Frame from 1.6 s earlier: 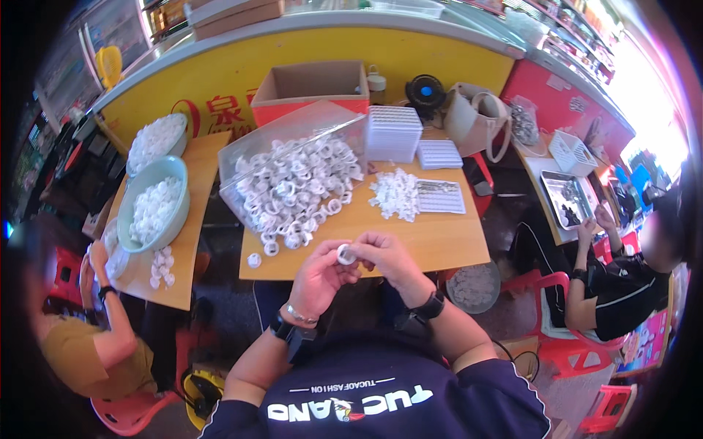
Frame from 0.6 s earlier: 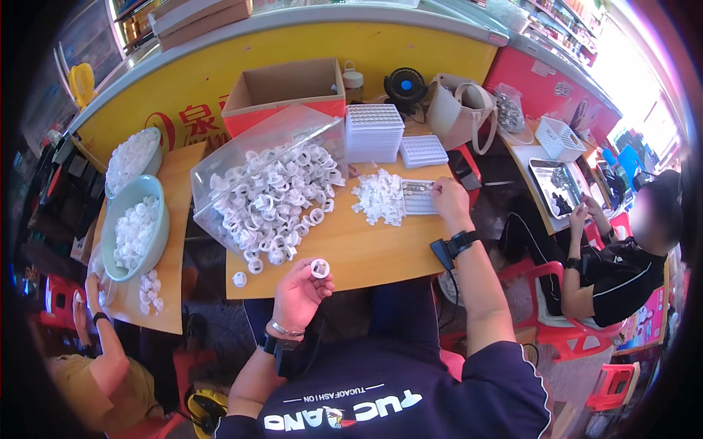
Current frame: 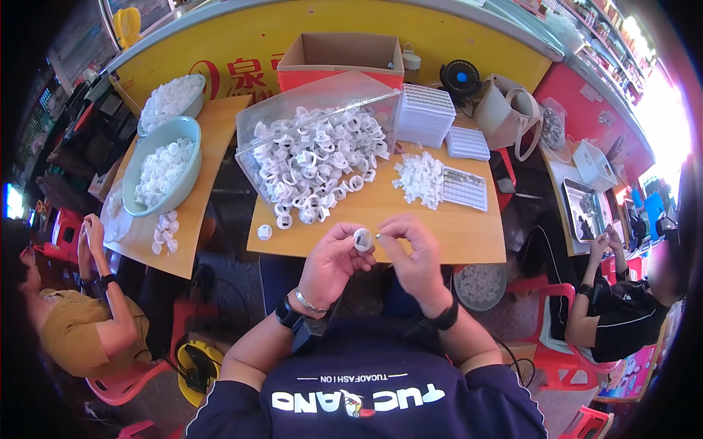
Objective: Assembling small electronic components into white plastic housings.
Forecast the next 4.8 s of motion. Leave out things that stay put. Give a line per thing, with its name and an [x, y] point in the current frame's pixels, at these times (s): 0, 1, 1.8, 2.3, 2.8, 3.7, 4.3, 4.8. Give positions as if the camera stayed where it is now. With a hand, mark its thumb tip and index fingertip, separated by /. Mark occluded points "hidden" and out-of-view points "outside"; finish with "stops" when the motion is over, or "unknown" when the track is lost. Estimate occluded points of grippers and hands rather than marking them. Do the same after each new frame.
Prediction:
white plastic ring housing: [361, 238] [359, 253] [357, 250] [359, 253] [342, 243] [350, 239] [357, 249] [356, 249]
tiny silver button cell: [378, 235] hidden [359, 250] [350, 247] [342, 244] [350, 240] hidden hidden
left hand: [348, 237]/[363, 233] [351, 251]/[360, 249] [348, 246]/[358, 245] [354, 251]/[362, 250] [332, 241]/[342, 239] [334, 235]/[347, 233] [347, 248]/[358, 242] [348, 249]/[359, 243]
right hand: [386, 237]/[390, 232] [364, 254]/[367, 251] [368, 253]/[371, 248] [364, 255]/[371, 252] [463, 190]/[465, 189] [434, 210]/[435, 208] [369, 253]/[370, 249] [363, 254]/[363, 250]

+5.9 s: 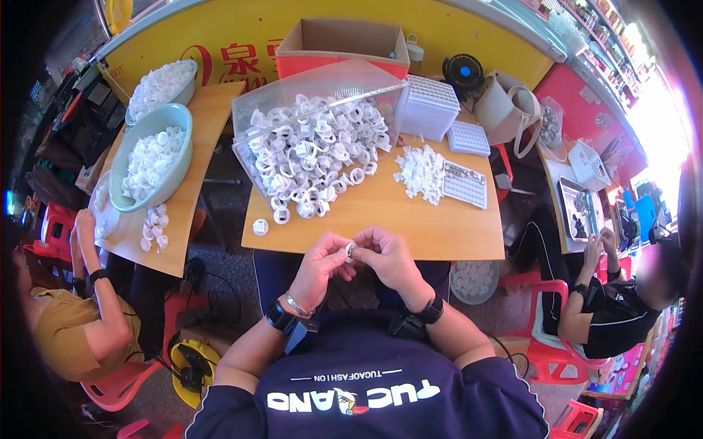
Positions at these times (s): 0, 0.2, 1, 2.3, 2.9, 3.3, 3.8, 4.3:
white plastic ring housing: [350, 251] [336, 248] hidden [347, 243] [356, 254] stops
small white plastic cover: hidden hidden hidden [363, 238] [359, 253] stops
left hand: [344, 250]/[352, 248] [327, 245]/[336, 244] unknown
right hand: [354, 247]/[355, 244] [364, 229]/[361, 225] [396, 179]/[399, 180] [371, 236]/[367, 230] [368, 253]/[367, 249] [370, 255]/[372, 245] [372, 257]/[374, 249] [369, 258]/[376, 253]

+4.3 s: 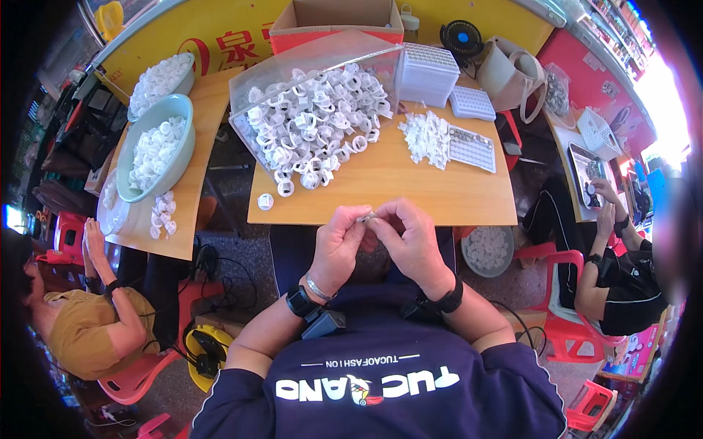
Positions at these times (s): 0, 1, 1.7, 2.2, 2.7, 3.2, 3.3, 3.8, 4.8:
white plastic ring housing: [366, 219] [374, 222] [370, 227] [369, 222] [365, 221] [353, 210] [349, 202] [397, 9] hidden
left hand: [362, 222]/[370, 210] [371, 228]/[378, 213] [364, 231]/[375, 217] [363, 232]/[373, 210] [365, 229]/[371, 215] [346, 211]/[352, 204] [343, 206]/[349, 191] [322, 205]/[326, 181] [327, 222]/[333, 203]
right hand: [374, 222]/[381, 217] [379, 211]/[380, 212] [376, 215]/[379, 216] [374, 223]/[374, 214] [374, 223]/[374, 214] [358, 215]/[359, 206] [354, 206]/[356, 198] [411, 5]/[411, 5] [451, 142]/[450, 138]

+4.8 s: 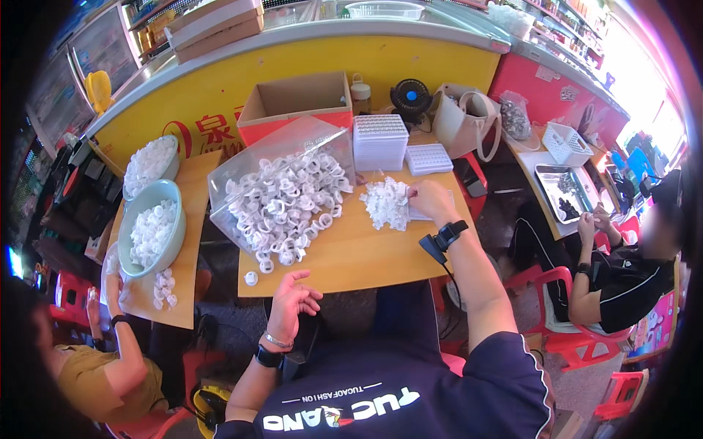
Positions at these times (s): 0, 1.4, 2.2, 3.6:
white plastic ring housing: hidden [332, 260] [312, 283] [334, 288]
left hand: [304, 292]/[308, 274] [314, 260]/[329, 248] [297, 283]/[309, 277] [325, 285]/[334, 285]
right hand: [413, 200]/[413, 197] [339, 253]/[338, 255] [426, 203]/[427, 202] [343, 289]/[342, 284]

